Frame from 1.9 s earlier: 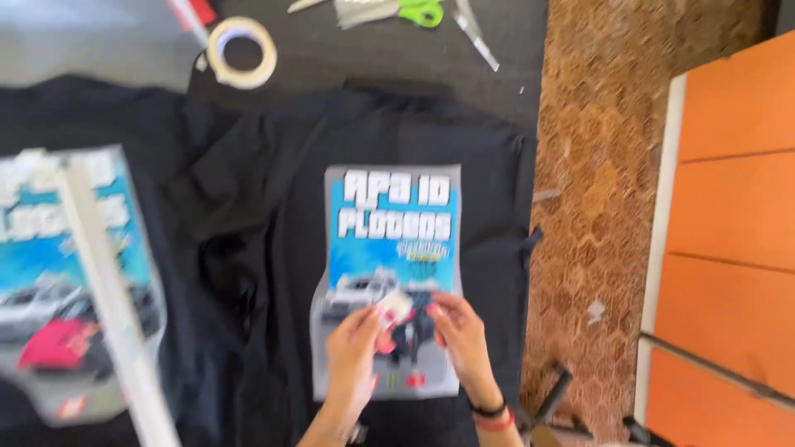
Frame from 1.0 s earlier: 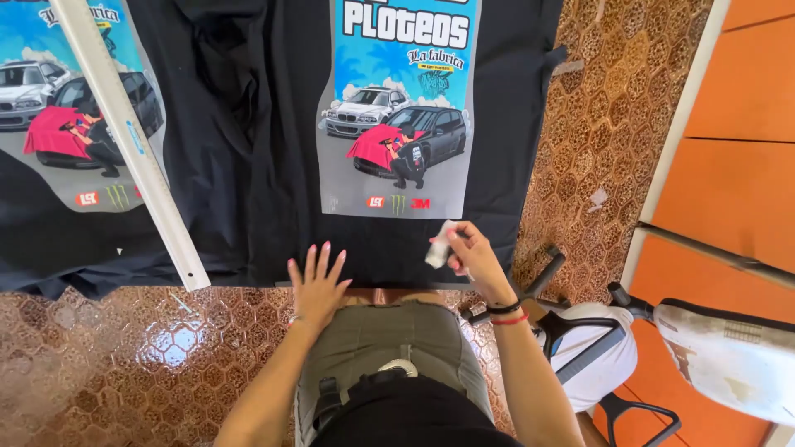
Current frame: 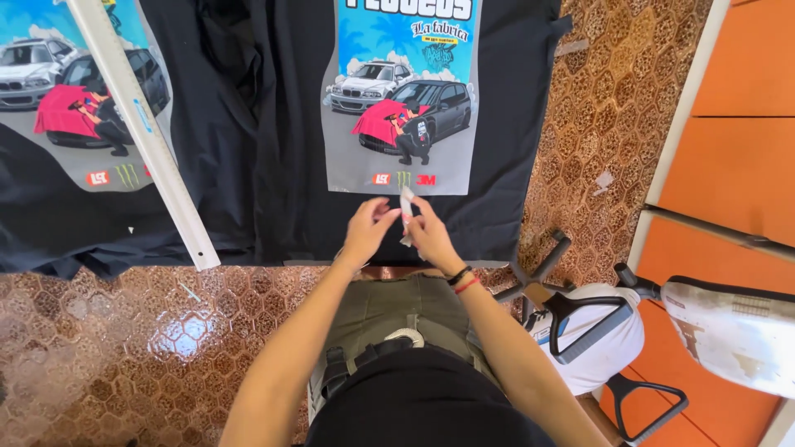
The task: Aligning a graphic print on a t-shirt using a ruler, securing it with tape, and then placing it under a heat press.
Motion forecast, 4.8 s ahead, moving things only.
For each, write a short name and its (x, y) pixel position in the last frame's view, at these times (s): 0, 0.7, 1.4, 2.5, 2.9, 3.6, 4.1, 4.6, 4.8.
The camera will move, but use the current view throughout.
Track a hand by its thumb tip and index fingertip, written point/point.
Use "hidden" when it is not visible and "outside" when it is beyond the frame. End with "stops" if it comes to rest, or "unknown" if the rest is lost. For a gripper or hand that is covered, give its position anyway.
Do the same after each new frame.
long masking tape strip: (406, 214) (401, 208) (398, 205) (398, 199) stops
short masking tape strip: hidden (408, 254) (401, 251) (401, 245) (422, 232) (453, 212) stops
left hand: (394, 214)/(386, 204) (402, 187)/(396, 186) (401, 190)/(392, 188) (373, 170)/(365, 165) (362, 190)/(347, 159) (332, 174)/(326, 176) (333, 174)/(327, 175) (332, 172)/(327, 174) (333, 166)/(325, 166)
right hand: (406, 219)/(408, 198) (400, 220)/(405, 227) (399, 218)/(403, 226) (397, 215)/(396, 229) (414, 202)/(422, 220) (462, 180)/(479, 180) (460, 181)/(465, 186) stops

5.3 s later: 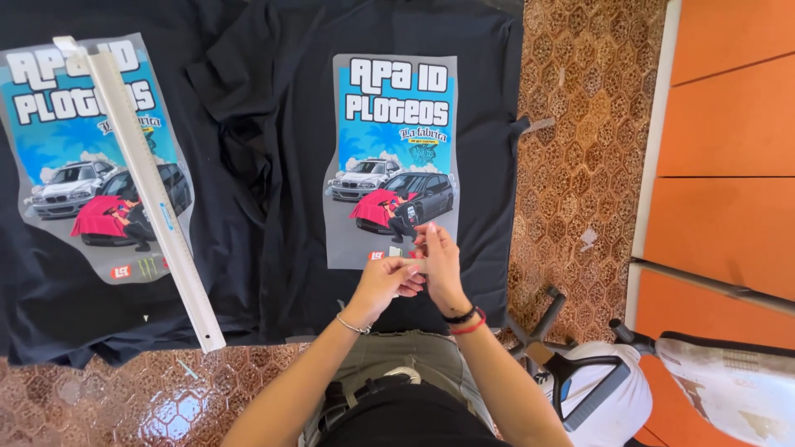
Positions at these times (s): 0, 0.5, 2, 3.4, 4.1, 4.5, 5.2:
short masking tape strip: (412, 263) (406, 229) (400, 53) (398, 51) stops
left hand: (417, 265)/(421, 269) (404, 226)/(416, 231) (410, 82)/(413, 64) (409, 82)/(412, 61) (413, 85)/(414, 70) (384, 77)/(383, 53) (306, 140)/(290, 115)
right hand: (433, 226)/(416, 230) (411, 219)/(410, 215) (397, 52)/(404, 36) (392, 47)/(417, 30) (395, 68)/(415, 30) (433, 60)/(445, 40) (449, 143)/(459, 118)

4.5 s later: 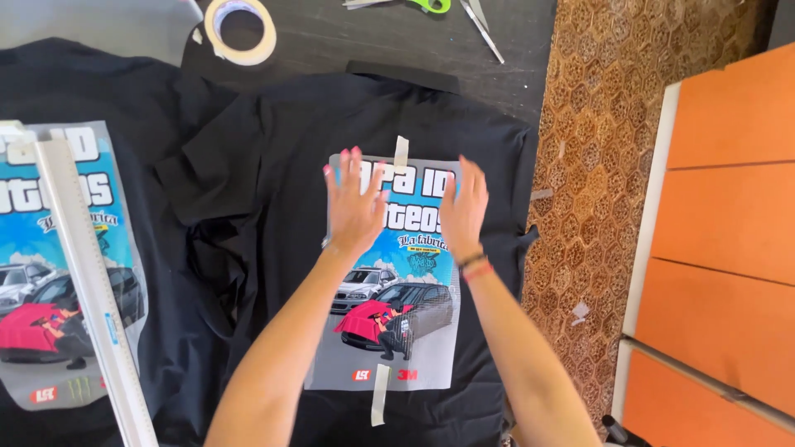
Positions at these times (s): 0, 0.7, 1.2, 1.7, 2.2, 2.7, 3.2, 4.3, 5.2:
long white ruler: (96, 296) (96, 296) (96, 296) (64, 308) (376, 263) (377, 245) (381, 238) (381, 235) (227, 360)
left hand: (386, 191)/(386, 166) (291, 246)/(275, 217) (124, 296)/(98, 315) (69, 345)/(64, 348) (366, 279)/(367, 284) (373, 253)/(368, 262) (376, 249)/(368, 272) (378, 250)/(371, 270) (221, 387)/(223, 386)
right hand: (442, 178)/(456, 159) (452, 256)/(465, 231) (463, 258)/(473, 235) (450, 328)/(452, 313) (365, 356)/(368, 368) (369, 324)/(372, 340) (371, 316)/(371, 331) (372, 315)/(370, 329) (397, 443)/outside

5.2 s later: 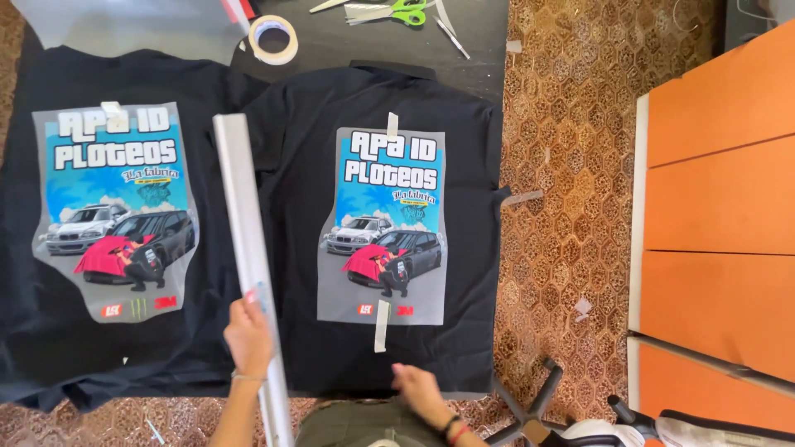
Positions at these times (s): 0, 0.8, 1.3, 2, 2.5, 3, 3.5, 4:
long white ruler: (255, 283) (225, 336) (199, 338) (302, 270) (461, 304) (505, 370) (508, 352) (497, 371)
pile of black t-shirts with taped print: (116, 211) (116, 211) (116, 211) (116, 211) (116, 211) (97, 197) stops
left hand: (250, 299)/(251, 303) (221, 347)/(225, 364) (194, 342)/(193, 361) (314, 319)/(316, 319) (229, 333)/(217, 319) (175, 342)/(154, 317) (254, 272)/(261, 286) (259, 230)/(265, 237)

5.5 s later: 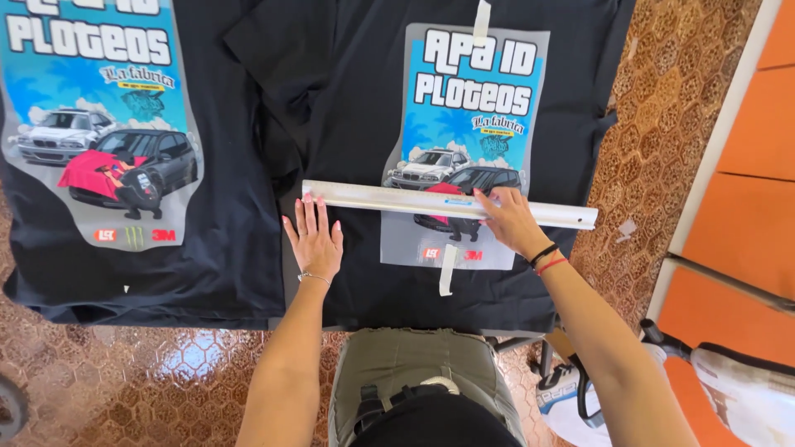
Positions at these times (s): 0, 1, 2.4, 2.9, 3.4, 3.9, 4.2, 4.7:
long white ruler: (447, 205) (451, 203) (421, 221) (437, 192) (446, 188) stops
left hand: (339, 221)/(322, 196) (338, 224)/(325, 198) (453, 217)/(424, 213) (476, 191)/(450, 189) (474, 188)/(452, 181) (473, 186)/(452, 176) (471, 186)/(451, 177) (466, 186)/(452, 184)
right hand: (486, 220)/(474, 194) (482, 215)/(475, 190) (595, 268)/(595, 260) (575, 198)/(575, 196) (577, 203)/(576, 202) (577, 203)/(576, 203) (582, 203)/(581, 204) (520, 257)/(527, 253)

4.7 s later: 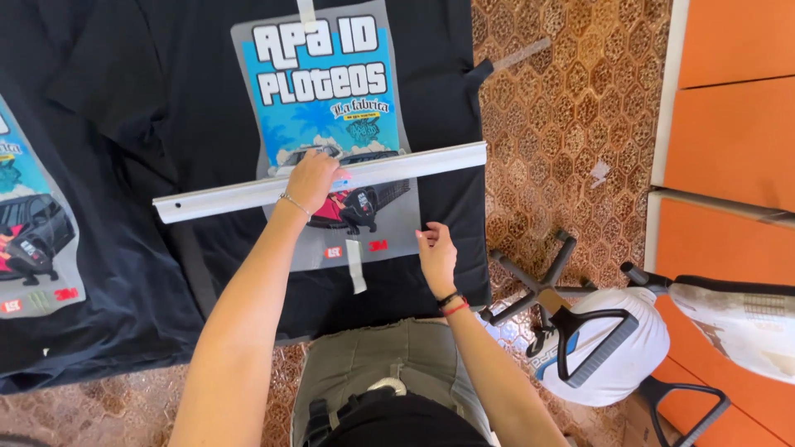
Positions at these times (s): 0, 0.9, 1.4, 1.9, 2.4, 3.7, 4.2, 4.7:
left hand: (347, 174)/(334, 175) (349, 175)/(336, 177) (352, 176)/(334, 172) (350, 176)/(327, 170) (350, 174)/(328, 169) (350, 176)/(327, 163) stops

